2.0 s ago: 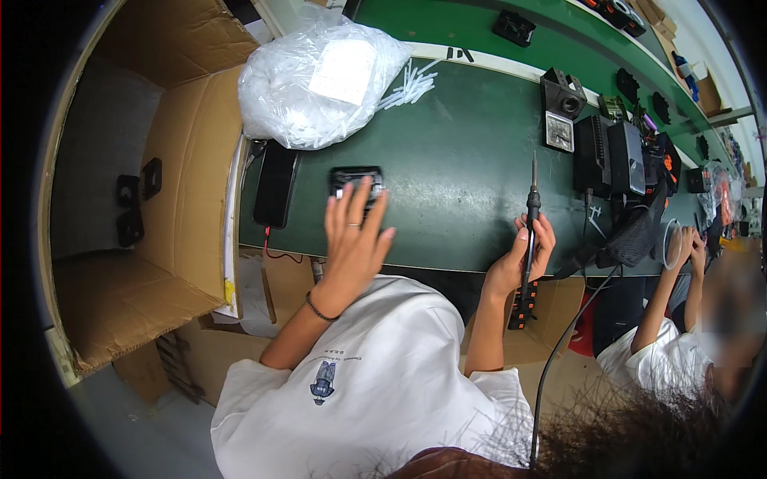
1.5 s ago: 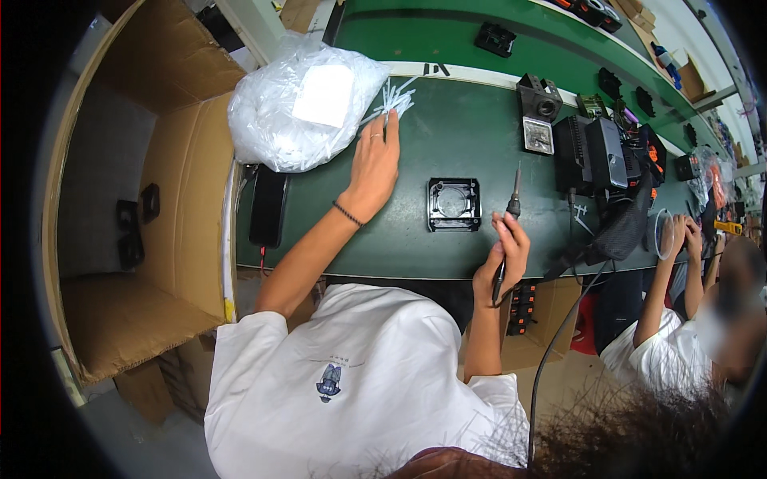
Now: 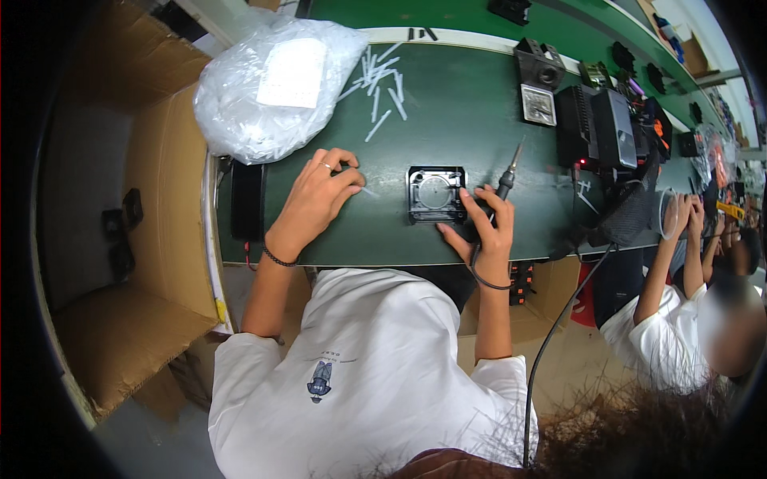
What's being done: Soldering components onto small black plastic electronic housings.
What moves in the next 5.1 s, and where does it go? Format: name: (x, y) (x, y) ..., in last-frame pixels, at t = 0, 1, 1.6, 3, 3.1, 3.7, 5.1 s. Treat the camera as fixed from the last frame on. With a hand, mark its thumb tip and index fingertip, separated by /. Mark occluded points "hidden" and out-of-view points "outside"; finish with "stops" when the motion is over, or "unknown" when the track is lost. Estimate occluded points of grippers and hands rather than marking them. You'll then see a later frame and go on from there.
soldering iron: (502, 192) (497, 191) (496, 190) (498, 189) (498, 190) (506, 224) hidden
black plastic housing: (436, 194) (432, 194) (432, 192) (434, 190) (433, 190) (423, 145) (420, 144)
translucent plastic strip: (368, 192) (424, 223) (428, 220) (428, 216) (428, 217) (430, 171) (430, 170)
left hand: (356, 191)/(361, 182) (416, 236)/(436, 222) (416, 234)/(438, 220) (405, 226)/(435, 195) (406, 223)/(436, 185) (416, 191)/(413, 126) (416, 195)/(422, 130)
right hand: (445, 226)/(463, 193) (441, 228)/(455, 191) (441, 229)/(454, 191) (444, 225)/(456, 192) (445, 225)/(456, 192) (509, 236)/(519, 233) unknown

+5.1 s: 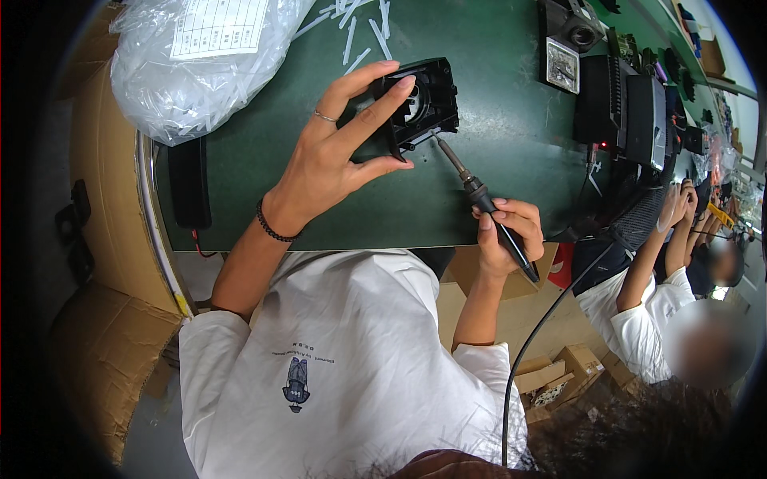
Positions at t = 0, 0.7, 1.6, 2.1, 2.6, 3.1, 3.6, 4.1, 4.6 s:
soldering iron: hidden (476, 208) (472, 207) (533, 197) (536, 199) (529, 169) (530, 160) (527, 160) (531, 184)
black plastic housing: (417, 105) (423, 107) (449, 70) (465, 49) outside stops
black plastic housing: (80, 202) (80, 202) (80, 202) (80, 202) (80, 202) (79, 210) (78, 194) (85, 185) (97, 183)
translucent plastic strip: (424, 137) (425, 134) (435, 98) (441, 79) hidden hidden hidden hidden hidden

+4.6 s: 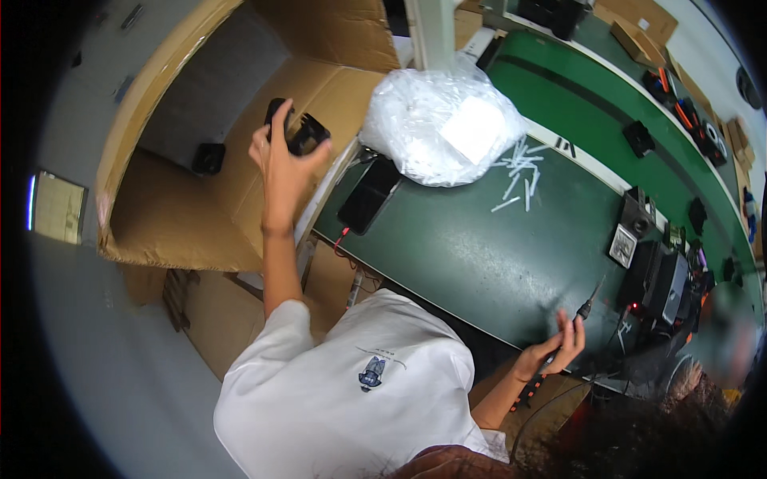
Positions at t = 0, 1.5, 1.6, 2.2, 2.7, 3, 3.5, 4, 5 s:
soldering iron: (575, 321) (573, 267) (573, 262) (572, 259) (579, 259) (569, 268) (575, 291) (562, 281) (585, 319)
black plastic housing: (307, 135) (561, 270) (558, 266) (556, 262) (561, 263) (555, 268) (559, 291) (543, 289) (528, 281)
black plastic housing: (279, 120) (508, 258) (505, 257) (513, 255) (511, 256) (514, 259) (521, 273) (507, 255) (507, 255)
black plastic housing: (209, 158) (209, 158) (209, 158) (177, 157) (223, 152) (384, 207) (470, 243) stops
black plastic housing: hidden hidden hidden hidden hidden (367, 212) (431, 229) (409, 220) (399, 214)
translucent plastic strip: hidden hidden hidden hidden hidden hidden hidden (504, 204) (523, 220)
left hand: (330, 150)/(292, 103) (464, 218)/(471, 196) (448, 206)/(454, 187) (180, 136)/(152, 146) (233, 135)/(209, 142) (395, 237)/(375, 170) (416, 231)/(425, 192) (394, 228)/(395, 190) (514, 233)/(527, 219)
right hand: (563, 334)/(570, 320) (509, 291)/(522, 263) (511, 291)/(521, 267) (515, 275)/(523, 266) (517, 275)/(525, 267) (511, 281)/(519, 275) (514, 292)/(523, 289) (500, 285)/(508, 279) (538, 306)/(549, 302)

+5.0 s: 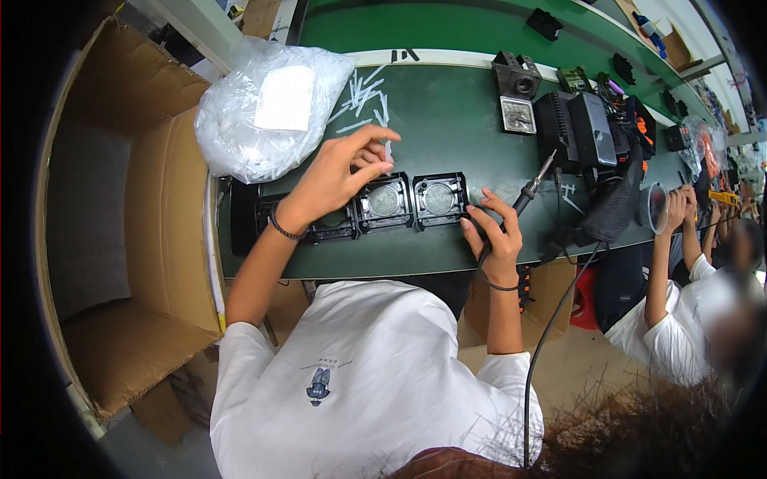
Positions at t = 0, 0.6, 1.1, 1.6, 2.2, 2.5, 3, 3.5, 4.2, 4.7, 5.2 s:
soldering iron: (519, 205) (519, 198) (518, 197) (520, 199) (520, 198) (519, 197) (520, 196) (544, 216) (489, 231) stops
black plastic housing: (440, 200) (439, 200) (437, 198) (440, 197) (440, 197) (440, 196) (443, 195) (444, 170) (434, 153) stops
translucent plastic strip: (388, 150) (434, 220) (444, 223) (443, 223) (444, 221) (441, 221) (442, 219) (451, 192) (442, 173) stops
left hand: (387, 166)/(393, 146) (409, 232)/(417, 217) (425, 237)/(447, 221) (423, 235)/(443, 221) (418, 239)/(443, 223) (402, 241)/(431, 222) (419, 223)/(453, 193) (428, 207)/(440, 144) (425, 196)/(437, 135) stops
right hand: (462, 219)/(470, 209) (456, 232)/(468, 205) (457, 231)/(462, 210) (458, 233)/(463, 213) (457, 233)/(463, 214) (459, 233)/(463, 215) (461, 228)/(464, 210) (552, 261)/(549, 222) (486, 237)/(499, 237) stops

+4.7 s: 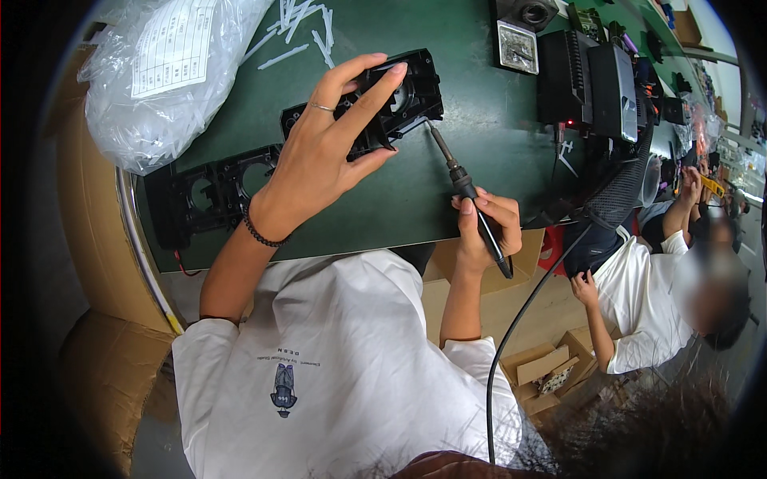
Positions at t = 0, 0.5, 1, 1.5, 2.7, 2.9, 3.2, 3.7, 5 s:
soldering iron: (466, 192) (468, 191) (462, 191) (462, 191) (454, 199) (454, 198) (493, 192) (499, 181) (482, 143)
black plastic housing: (297, 125) (297, 125) (297, 125) (297, 125) (297, 125) (297, 125) (297, 125) (297, 125) (398, 156)
right hand: (464, 198)/(477, 200) (466, 201)/(481, 202) (460, 201)/(476, 201) (460, 200)/(475, 200) (452, 209)/(470, 204) (451, 211)/(469, 205) (488, 211)/(504, 208) (492, 194)/(506, 192) (415, 181)/(423, 149)

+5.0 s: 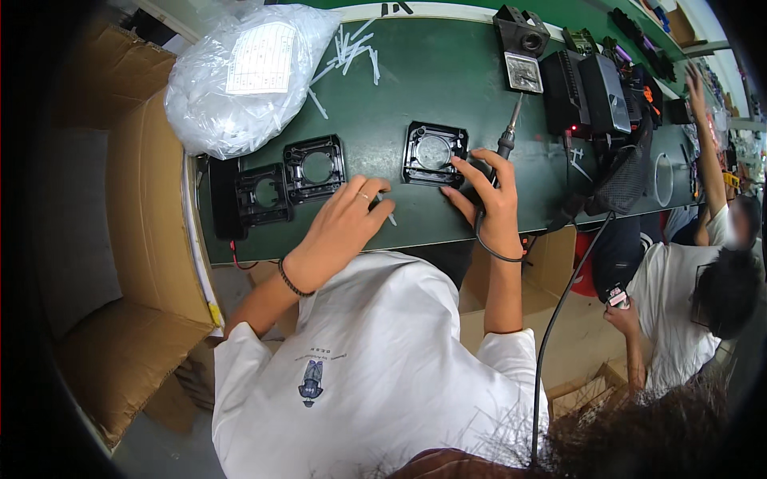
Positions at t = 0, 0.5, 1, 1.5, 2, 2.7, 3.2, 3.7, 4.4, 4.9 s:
soldering iron: (502, 153) (500, 164) (500, 164) (503, 164) (501, 172) (480, 199) (477, 197) (476, 197) (468, 201) (467, 200)
black plastic housing: (435, 154) (441, 158) (442, 157) (445, 157) (441, 149) (422, 110) stops
translucent plastic strip: (387, 210) (434, 194) (435, 191) (436, 190) (432, 174) (423, 141) stops
left hand: (376, 220)/(390, 205) (408, 208)/(429, 193) (414, 204)/(434, 192) (394, 202)/(422, 190) (396, 178)/(427, 125) (400, 161)/(415, 92) (402, 160)/(421, 96) unknown
right hand: (449, 191)/(455, 160) (447, 200)/(453, 169) (446, 202)/(453, 170) (450, 201)/(456, 171) (461, 210)/(477, 175) (473, 204)/(490, 203) (470, 203)/(486, 203) (472, 203)/(486, 202) (463, 211)/(477, 205) (463, 211)/(476, 205)

